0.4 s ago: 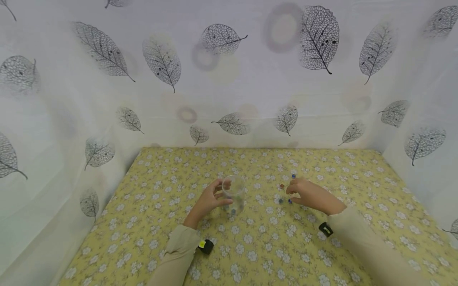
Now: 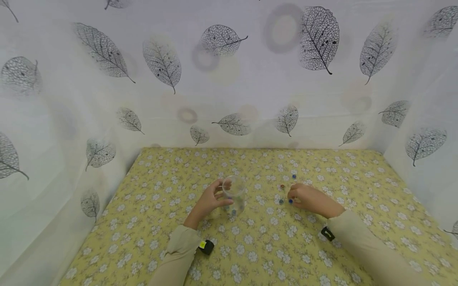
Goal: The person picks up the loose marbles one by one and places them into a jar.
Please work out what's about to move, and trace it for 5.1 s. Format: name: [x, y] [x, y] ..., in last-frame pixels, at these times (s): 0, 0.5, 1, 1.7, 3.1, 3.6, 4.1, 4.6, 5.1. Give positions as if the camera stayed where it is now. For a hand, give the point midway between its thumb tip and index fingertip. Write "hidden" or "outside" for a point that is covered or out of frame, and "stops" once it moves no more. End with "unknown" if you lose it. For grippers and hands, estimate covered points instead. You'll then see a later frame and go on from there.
dark blue marble: [291, 201] [291, 201] [292, 202] [293, 202] [260, 169] [242, 171] [237, 179] [238, 181] [234, 196]
right hand: [291, 205] [290, 205] [291, 207] [292, 206] [259, 174] [240, 176] [236, 183] stops

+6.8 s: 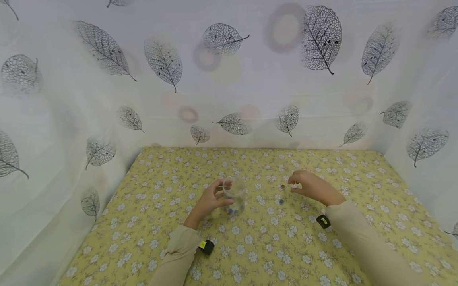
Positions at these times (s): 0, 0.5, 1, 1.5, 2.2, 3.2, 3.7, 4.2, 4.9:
amber marble: [292, 190] [292, 190] [292, 190] [292, 190] [293, 190] [282, 173] [260, 171] [242, 180] [239, 184]
right hand: [290, 189] [290, 193] [293, 194] [292, 196] [292, 196] [280, 177] [259, 174] [240, 182] [237, 189]

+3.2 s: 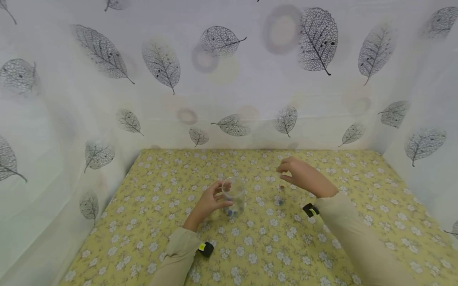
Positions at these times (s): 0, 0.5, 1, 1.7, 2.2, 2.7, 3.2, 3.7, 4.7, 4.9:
amber marble: [280, 174] [258, 172] [241, 181] [238, 185] [237, 185] hidden hidden hidden hidden hidden
right hand: [278, 178] [257, 175] [239, 184] [236, 190] [235, 190] [237, 187] [253, 179] [275, 177] [280, 190] [280, 190]

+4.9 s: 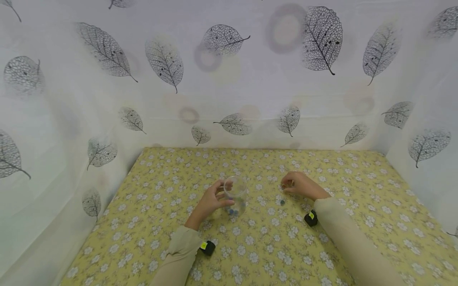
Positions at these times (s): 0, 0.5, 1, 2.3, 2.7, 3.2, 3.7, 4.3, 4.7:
reddish-brown marble: [283, 188] [283, 188] [283, 188] [262, 175] [246, 181] [242, 184] [241, 187] hidden hidden
right hand: [282, 190] [282, 190] [282, 190] [260, 179] [244, 184] [239, 189] [239, 191] [240, 191] [244, 186]

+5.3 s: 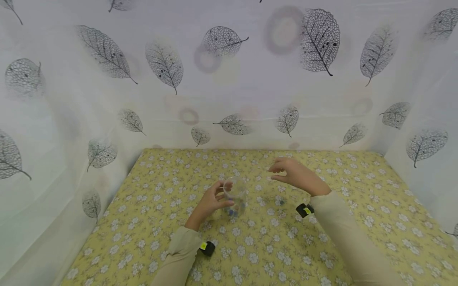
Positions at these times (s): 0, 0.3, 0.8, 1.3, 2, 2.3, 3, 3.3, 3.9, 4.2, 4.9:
gray-blue marble: [282, 203] [282, 203] [282, 203] [282, 203] [281, 202] [281, 202] [281, 203] [280, 197] [271, 183] [257, 179] [244, 180]
right hand: [270, 177] [283, 177] [289, 185] [283, 197] [280, 204] [279, 205] [280, 204] [279, 198] [269, 185] [256, 181] [242, 182]

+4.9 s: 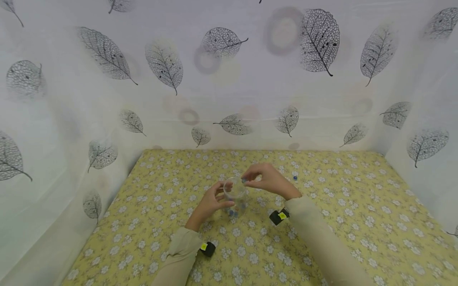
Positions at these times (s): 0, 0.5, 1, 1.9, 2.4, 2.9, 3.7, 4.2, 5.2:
blue marble: [295, 178] [295, 178] [295, 178] [295, 178] [294, 178] [295, 177] [293, 175] [290, 173] [256, 178]
right hand: [242, 182] [243, 183] [264, 176] [295, 175] [294, 180] [294, 180] [293, 178] [289, 175] [255, 180]

